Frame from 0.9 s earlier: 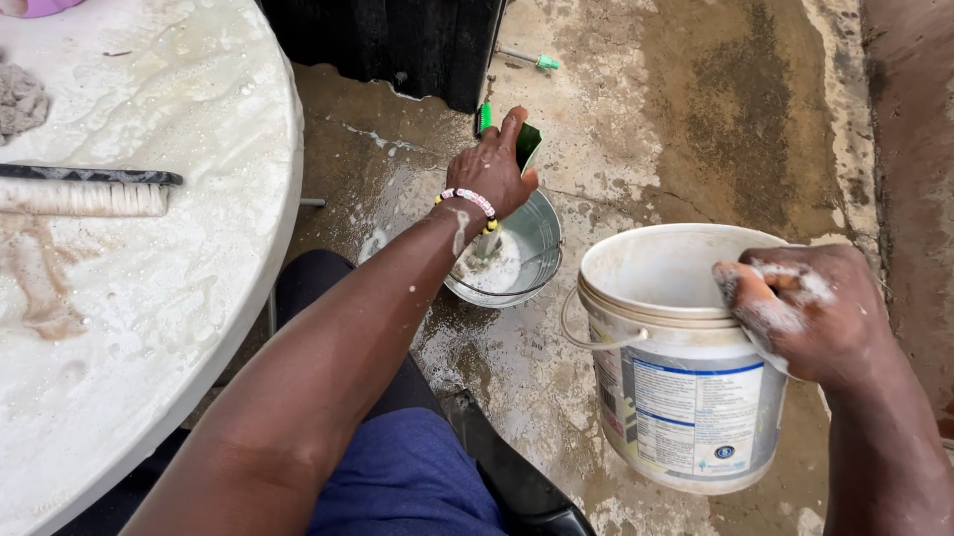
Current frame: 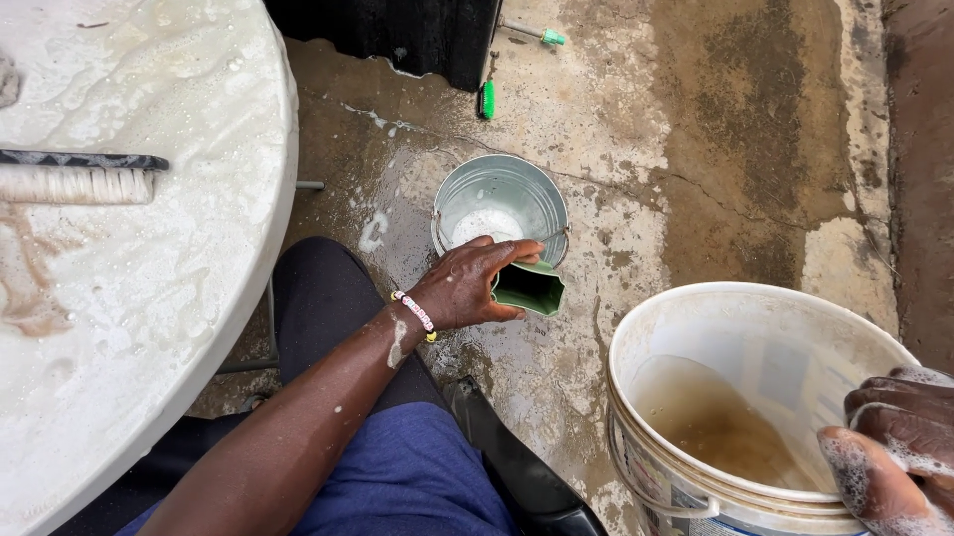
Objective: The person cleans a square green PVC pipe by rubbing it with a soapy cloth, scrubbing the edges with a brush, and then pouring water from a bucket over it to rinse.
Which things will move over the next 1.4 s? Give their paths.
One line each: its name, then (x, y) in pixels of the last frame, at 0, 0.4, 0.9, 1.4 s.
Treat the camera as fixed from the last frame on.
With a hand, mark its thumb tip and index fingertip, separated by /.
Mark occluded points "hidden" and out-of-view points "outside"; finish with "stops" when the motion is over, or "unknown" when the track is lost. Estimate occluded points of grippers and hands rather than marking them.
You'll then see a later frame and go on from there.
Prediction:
white plastic bucket: (753, 417) (724, 401) (732, 398) (749, 411)
left hand: (519, 315)/(540, 249) (528, 313)/(540, 255) stops
right hand: (828, 412)/(888, 480) (792, 394)/(855, 450) (805, 392)/(868, 459) (804, 399)/(877, 460)

